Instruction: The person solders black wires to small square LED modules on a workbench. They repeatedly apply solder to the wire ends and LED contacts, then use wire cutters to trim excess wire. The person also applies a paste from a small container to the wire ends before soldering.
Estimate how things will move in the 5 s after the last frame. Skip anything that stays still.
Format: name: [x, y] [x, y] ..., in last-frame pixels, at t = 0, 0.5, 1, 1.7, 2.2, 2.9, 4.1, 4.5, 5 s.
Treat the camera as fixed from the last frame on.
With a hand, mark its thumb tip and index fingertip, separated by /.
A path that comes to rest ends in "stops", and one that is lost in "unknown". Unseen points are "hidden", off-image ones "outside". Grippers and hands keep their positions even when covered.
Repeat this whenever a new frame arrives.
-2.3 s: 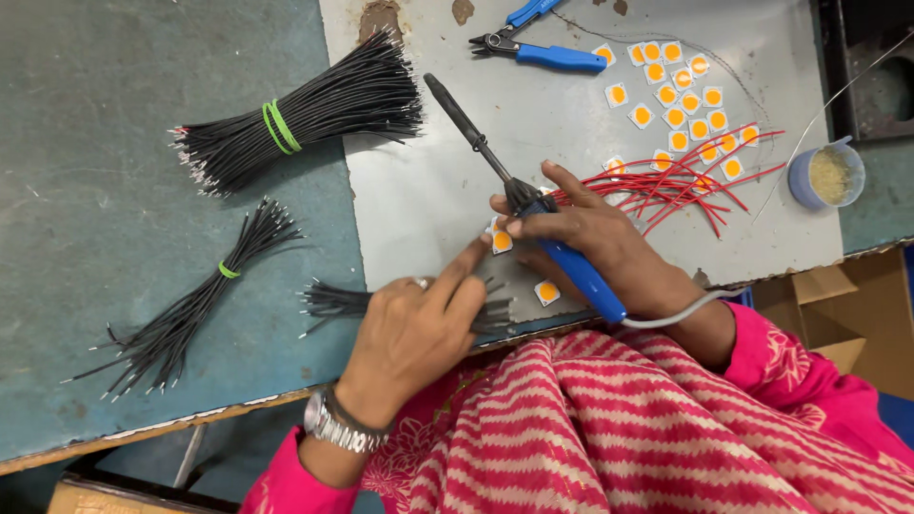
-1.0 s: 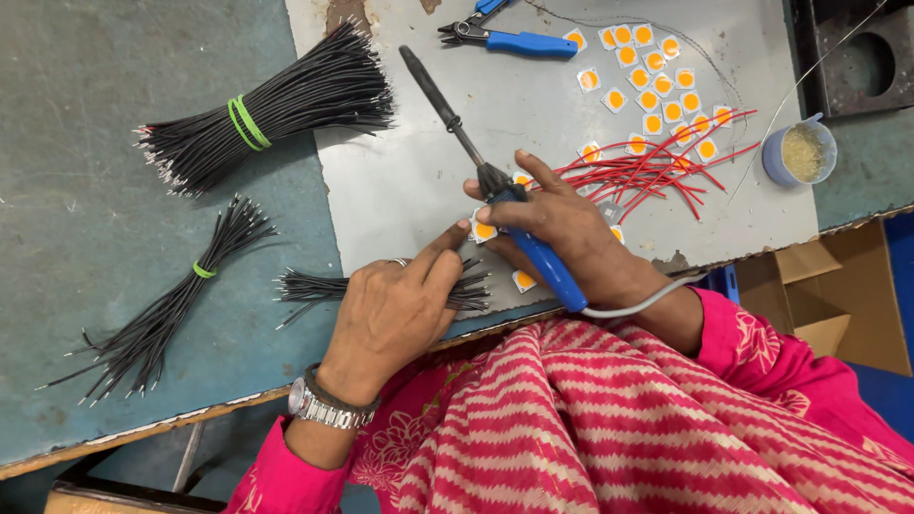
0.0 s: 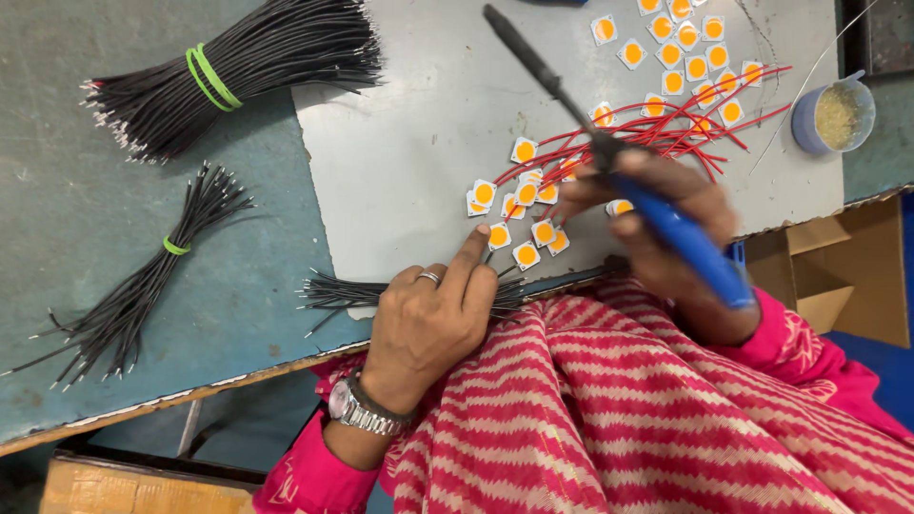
blue-handled soldering iron: [611, 157] [688, 217] [648, 232] [664, 234] [671, 214] [528, 133] [583, 160] [692, 219] [623, 248]
untied bunch of black wires: [374, 294] [384, 288] [390, 285] [396, 284] [397, 284] [323, 295] [357, 279] [364, 276] [369, 275]
square LED module with red lead: [497, 236] [502, 233] [507, 230] [510, 229] [510, 230] [392, 172] [468, 216] stops
square LED module with red lead: [484, 193] [484, 193] [484, 193] [484, 193] [484, 193] [486, 190] [490, 228] stops
left hand: [474, 276]/[465, 288] [484, 272]/[476, 281] [496, 266]/[483, 279] [500, 267]/[491, 270] [498, 270]/[491, 271] [405, 234]/[398, 203] [461, 270]/[447, 278] [465, 266]/[458, 272] [464, 263]/[458, 269]
right hand: [624, 221]/[626, 165] [741, 208]/[729, 189] [669, 224]/[667, 209] [685, 232]/[690, 216] [715, 213]/[714, 182] [511, 212]/[519, 171] [572, 219]/[572, 173] [742, 221]/[749, 194] [643, 245]/[643, 231]

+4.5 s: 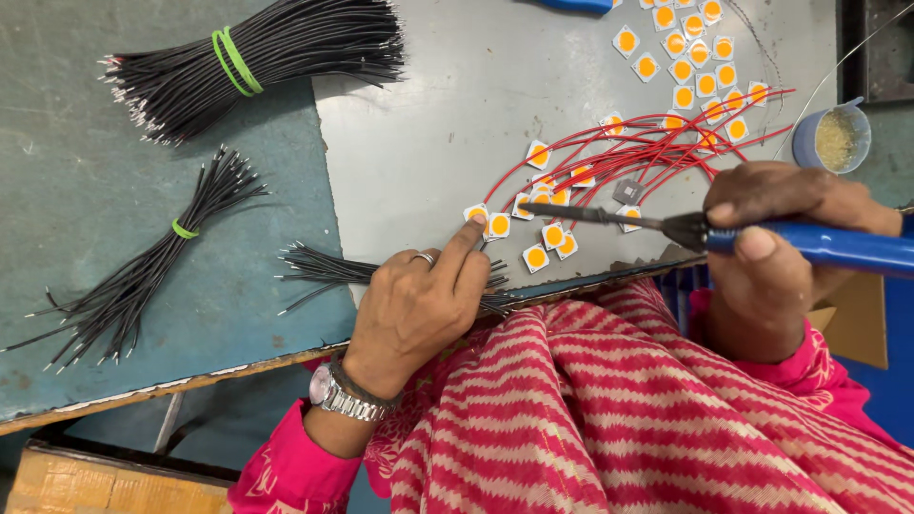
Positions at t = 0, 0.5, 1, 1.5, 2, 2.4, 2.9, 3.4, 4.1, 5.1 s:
blue-handled soldering iron: [695, 231] [628, 256] [628, 262] [658, 258] [633, 276] [626, 273] [632, 269] [637, 267] [544, 187] [537, 192]
untied bunch of black wires: [366, 273] [371, 272] [371, 271] [378, 271] [371, 277] [378, 289] [384, 293] [387, 291] [329, 281] [350, 283]
square LED module with red lead: [477, 217] [479, 215] [481, 214] [484, 214] [484, 214] [484, 214] [484, 214] [484, 214] [432, 189] [435, 186]
square LED module with red lead: [498, 224] [498, 224] [498, 224] [498, 224] [498, 224] [498, 224] [498, 224] [498, 224] [453, 216] [473, 201]
square LED module with red lead: hidden hidden hidden hidden hidden hidden hidden hidden [508, 240] [489, 237]
left hand: [467, 267]/[460, 273] [467, 265]/[460, 270] [469, 263]/[465, 266] [477, 273]/[466, 281] [483, 286]/[464, 285] [488, 279]/[472, 283] [488, 277]/[476, 279] [492, 278]/[477, 278] [436, 255]/[433, 243] [465, 296]/[462, 274]
right hand: [745, 235]/[751, 209] [648, 253]/[647, 240] [648, 263]/[650, 251] [694, 262]/[687, 245] [659, 279]/[660, 269] [648, 276]/[652, 267] [658, 269]/[658, 256] [673, 265]/[671, 252] [547, 233]/[540, 220] [539, 242]/[531, 223]

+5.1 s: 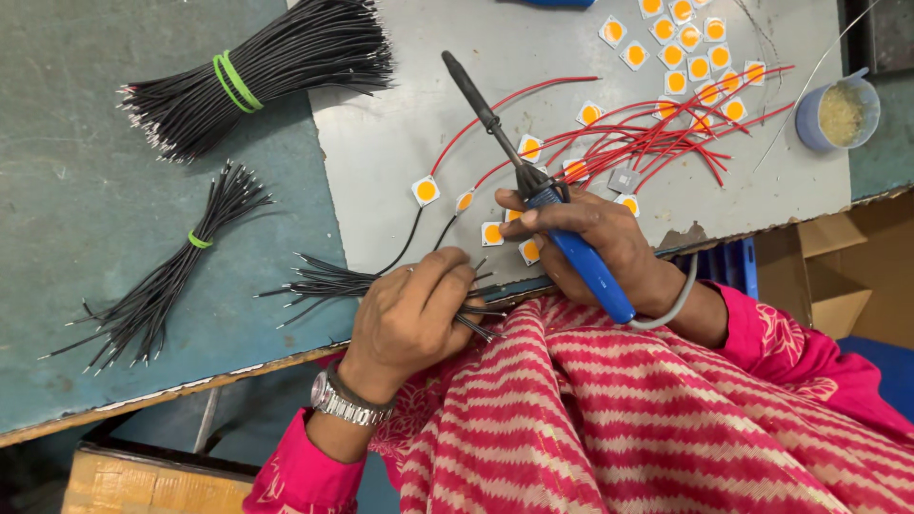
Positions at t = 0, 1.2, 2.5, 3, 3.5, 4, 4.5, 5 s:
blue-handled soldering iron: [537, 186] [629, 250] [645, 231] [621, 98] [565, 108] [550, 135] [536, 158] [534, 162]
untied bunch of black wires: [360, 284] [363, 265] [371, 257] [364, 259] [338, 257] [363, 251] [337, 247] [356, 255]
square LED module with red lead: [426, 190] [426, 190] [426, 190] [426, 190] [434, 162] [460, 182] [410, 173] [434, 156]
square LED module with red lead: [464, 201] [464, 201] [464, 201] [464, 201] [443, 194] [422, 187] [416, 194] [434, 192]
square LED module with red lead: [493, 233] [496, 233] [499, 228] [495, 226] [455, 183] [452, 182] [443, 188] [455, 191]
square LED module with red lead: hidden hidden hidden hidden [533, 180] [501, 196] [499, 216] [499, 216]
left hand: [471, 292]/[467, 270] [466, 277]/[463, 261] [483, 278]/[476, 249] [464, 269]/[468, 243] [421, 214]/[427, 178] [445, 245]/[464, 202] [385, 205]/[384, 180] [457, 251]/[462, 228]
right hand: [543, 236]/[531, 216] [657, 245]/[662, 237] [684, 220]/[688, 212] [610, 166]/[619, 135] [571, 171]/[560, 138] [559, 191]/[544, 165] [539, 209]/[528, 192] [537, 213]/[527, 192]

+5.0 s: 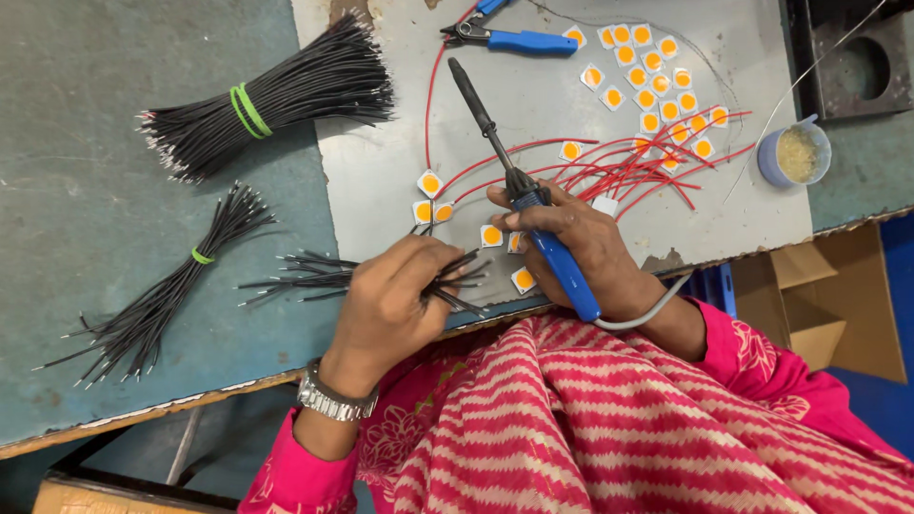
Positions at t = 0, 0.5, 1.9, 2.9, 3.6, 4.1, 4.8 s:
blue-handled soldering iron: [523, 191] [512, 207] [606, 254] [605, 263] [612, 262] [615, 259] [574, 195]
untied bunch of black wires: [351, 277] [357, 283] [376, 282] [380, 282] [380, 280] [379, 280] [354, 279]
left hand: [449, 275]/[454, 252] [460, 306]/[452, 286] [466, 281]/[467, 278] [475, 278]/[474, 274] [473, 275]/[472, 271] [472, 277]/[472, 272] [454, 267]/[459, 240]
right hand: [526, 239]/[516, 219] [509, 251]/[508, 236] [626, 247]/[630, 237] [620, 259]/[623, 248] [635, 258]/[638, 248] [633, 254]/[638, 243] [566, 247]/[568, 221]

